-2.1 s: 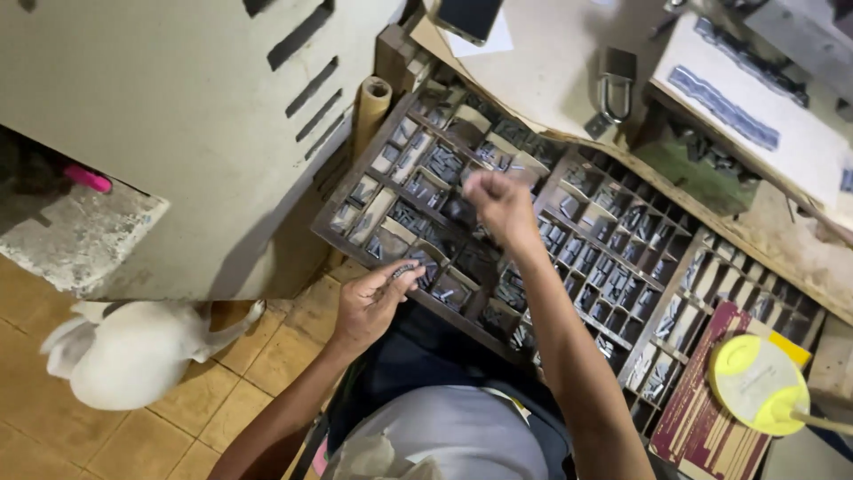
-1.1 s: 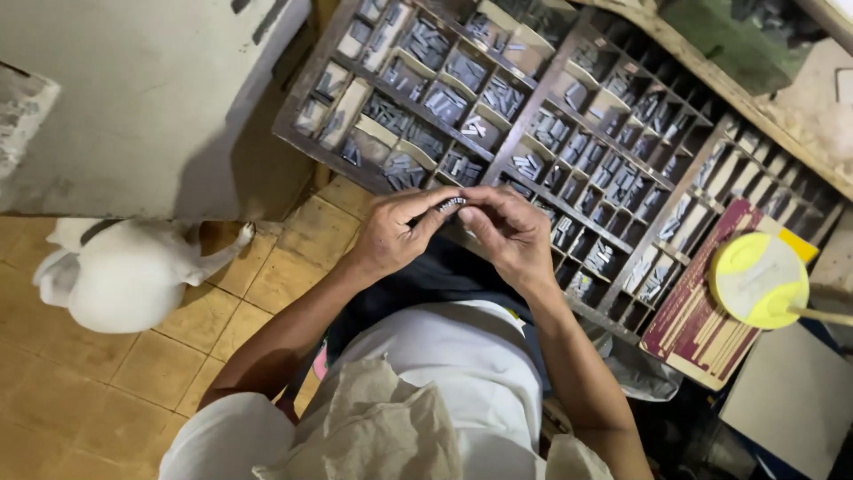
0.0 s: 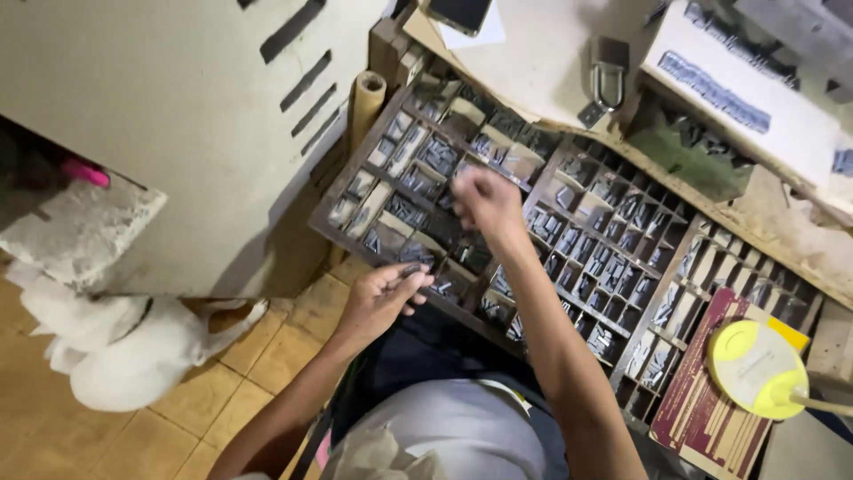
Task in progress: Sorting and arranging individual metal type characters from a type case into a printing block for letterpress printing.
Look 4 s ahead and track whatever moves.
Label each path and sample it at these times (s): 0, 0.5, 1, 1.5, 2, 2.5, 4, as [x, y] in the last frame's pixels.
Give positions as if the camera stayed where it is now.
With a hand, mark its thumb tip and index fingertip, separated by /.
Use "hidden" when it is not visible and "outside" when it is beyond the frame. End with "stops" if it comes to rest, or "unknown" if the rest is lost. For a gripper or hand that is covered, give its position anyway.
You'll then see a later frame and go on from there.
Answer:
short row of metal type: [413, 269] [394, 270] [427, 293] [438, 309] [463, 334] [467, 334] [474, 343]
left hand: [419, 277]/[424, 265] [394, 274]/[403, 275] [430, 300]/[435, 284] [442, 315]/[453, 302] [458, 331]/[473, 316] [466, 335]/[477, 320] [475, 349]/[488, 336]
right hand: [460, 184]/[458, 188] [484, 178]/[493, 170] [515, 325]/[514, 316] [523, 319]/[519, 306] [467, 340]/[469, 322] [472, 339]/[476, 323] [508, 330]/[513, 318]

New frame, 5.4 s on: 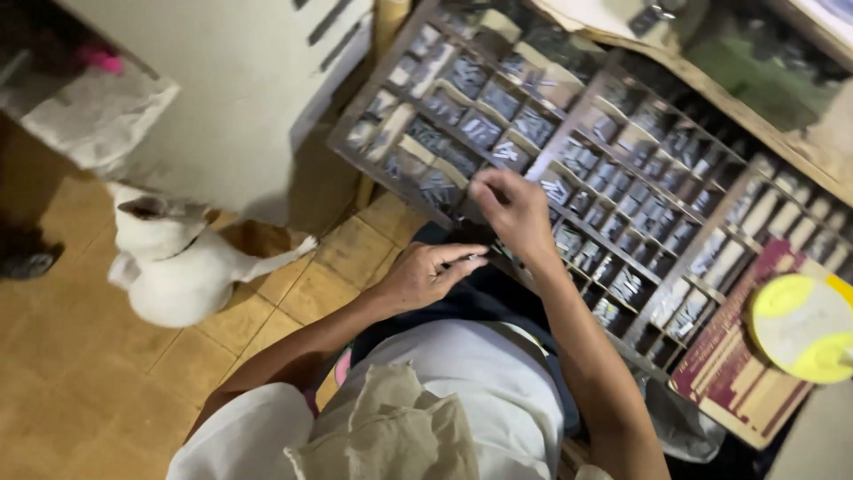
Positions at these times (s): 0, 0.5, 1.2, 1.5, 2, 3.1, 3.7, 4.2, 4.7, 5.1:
short row of metal type: [468, 257] [444, 224] [461, 245] [449, 232] [452, 220] [467, 251] [469, 261] hidden hidden hidden
left hand: [473, 265]/[485, 249] [446, 231]/[460, 210] [467, 252]/[477, 229] [446, 240]/[455, 222] [439, 231]/[455, 212] [469, 250]/[483, 224] [475, 264]/[484, 265] [457, 259]/[465, 248] [414, 171]/[427, 166] [390, 156]/[413, 147]
right hand: [470, 188]/[471, 180] [452, 158]/[448, 149] [466, 243]/[466, 230] [417, 155]/[417, 148] [489, 112]/[482, 112] [474, 261]/[477, 236] [475, 268]/[474, 252] [447, 202]/[443, 195] [541, 204]/[538, 196] outside

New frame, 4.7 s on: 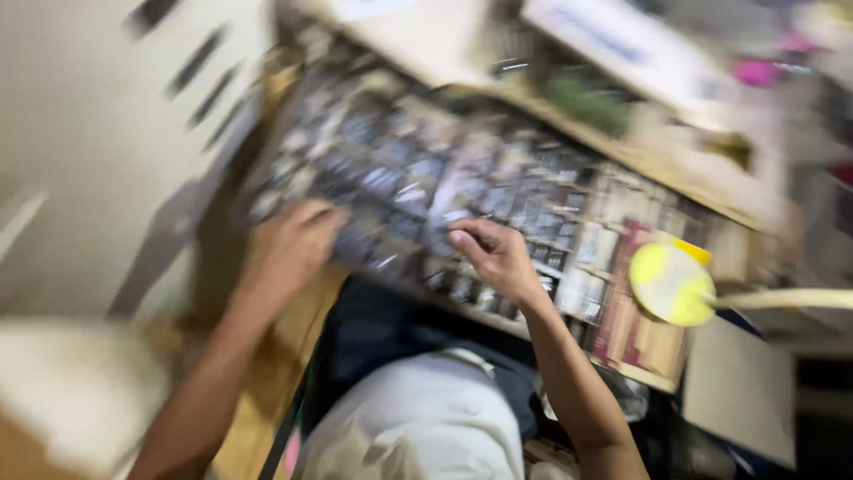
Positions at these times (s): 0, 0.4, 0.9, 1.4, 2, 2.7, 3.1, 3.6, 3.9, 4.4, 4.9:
short row of metal type: [634, 57] [634, 57] [635, 57] [656, 59] [662, 69] [487, 229] [463, 281] [467, 289] [464, 290] [411, 269] [375, 265]
left hand: [329, 228]/[342, 220] [302, 217]/[323, 204] [317, 213]/[324, 189] [325, 238]/[333, 211] [375, 252]/[387, 222] [468, 234]/[487, 221] [452, 282]/[468, 266] [456, 289]/[471, 277] [456, 287]/[471, 276] [416, 274]/[418, 261] [379, 272]/[383, 261]
right hand: [453, 234]/[448, 227] [674, 94]/[672, 85] [626, 62]/[629, 22] [646, 69]/[654, 21] [652, 76]/[665, 66] [483, 246]/[500, 240] [461, 295]/[473, 272] [470, 295]/[477, 282] [469, 295]/[474, 286] [431, 226]/[433, 222] [402, 168]/[411, 142]

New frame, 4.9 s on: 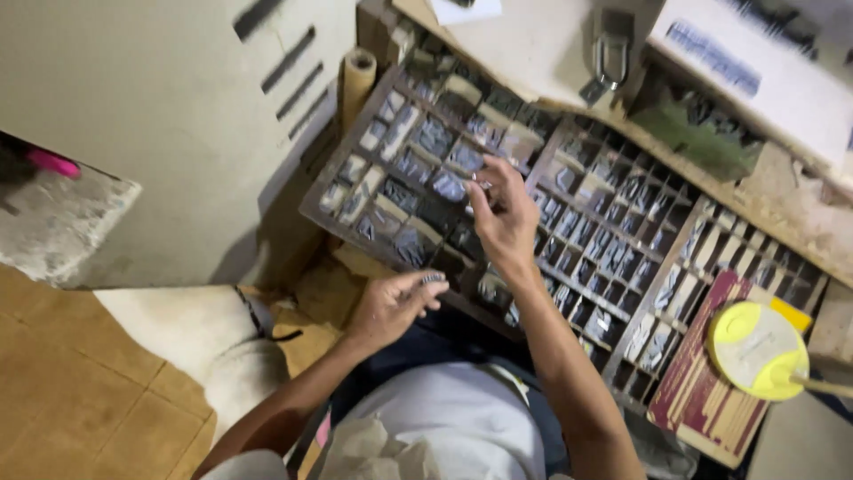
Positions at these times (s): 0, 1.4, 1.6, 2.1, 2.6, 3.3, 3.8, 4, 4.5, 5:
short row of metal type: [432, 279] [405, 284] [404, 281] [429, 297] [438, 300] [447, 309] [426, 286] [445, 300] [451, 309] [429, 293]
left hand: [436, 288]/[440, 275] [413, 286]/[414, 271] [406, 283]/[410, 266] [425, 295]/[434, 281] [441, 306]/[448, 294] [453, 320]/[455, 301] [432, 291]/[438, 271] [445, 301]/[454, 283] [450, 312]/[459, 295] [435, 304]/[440, 288]
right hand: [476, 183]/[490, 158] [362, 205]/[362, 199] [401, 206]/[396, 193] [434, 302]/[432, 283] [476, 306]/[476, 299] [434, 232]/[433, 225] [447, 247]/[443, 237] [452, 306]/[449, 288] [458, 312]/[460, 299] [560, 204]/[558, 204]

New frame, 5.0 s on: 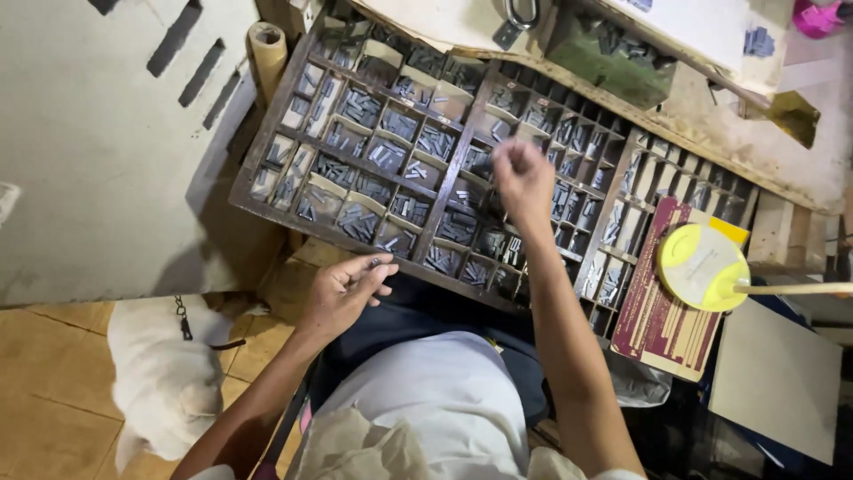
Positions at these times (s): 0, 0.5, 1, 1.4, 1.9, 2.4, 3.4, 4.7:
short row of metal type: [377, 261] [384, 265] [382, 268] [369, 262] [467, 262] [505, 272] [492, 278] [502, 316]
left hand: [384, 270]/[389, 255] [391, 272]/[397, 257] [388, 276]/[394, 258] [376, 267]/[384, 253] [472, 266]/[482, 255] [501, 272]/[521, 259] [489, 285]/[509, 269] [500, 317]/[522, 298]
right hand: [495, 154]/[493, 154] [474, 208]/[499, 176] [396, 226]/[396, 215] [494, 242]/[495, 232] [586, 235]/[590, 222] [503, 280]/[511, 262] [560, 231]/[569, 221] [430, 242]/[448, 208]

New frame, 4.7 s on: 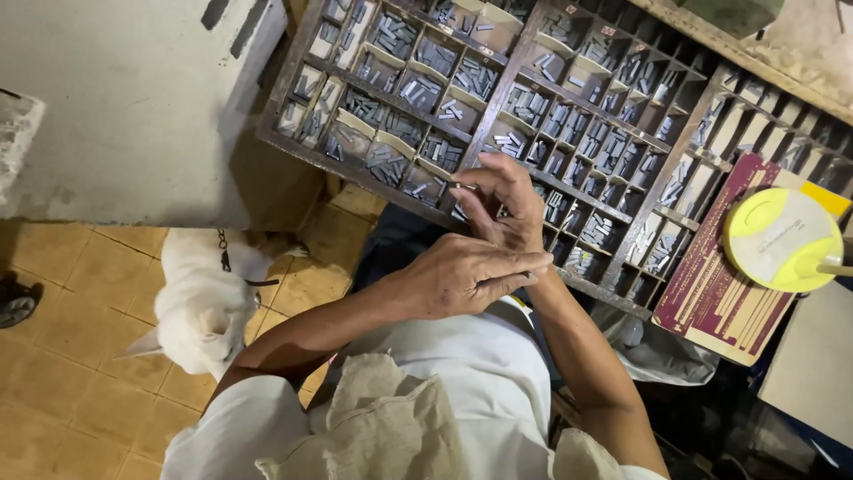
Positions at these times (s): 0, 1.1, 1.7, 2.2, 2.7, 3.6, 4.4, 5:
short row of metal type: [528, 273] [487, 218] hidden hidden hidden hidden hidden hidden
short row of metal type: hidden hidden outside outside outside outside [496, 199] [493, 215]
left hand: [525, 274]/[552, 256] [490, 225]/[502, 200] [429, 255]/[441, 205] [427, 257]/[441, 203] [425, 259]/[441, 204] [490, 232]/[504, 192] [481, 199]/[506, 182] [488, 215]/[502, 200]
right hand: [457, 189]/[479, 152] [488, 222]/[490, 211] [601, 87]/[594, 77] outside outside outside [497, 218]/[509, 186] [495, 223]/[507, 207]

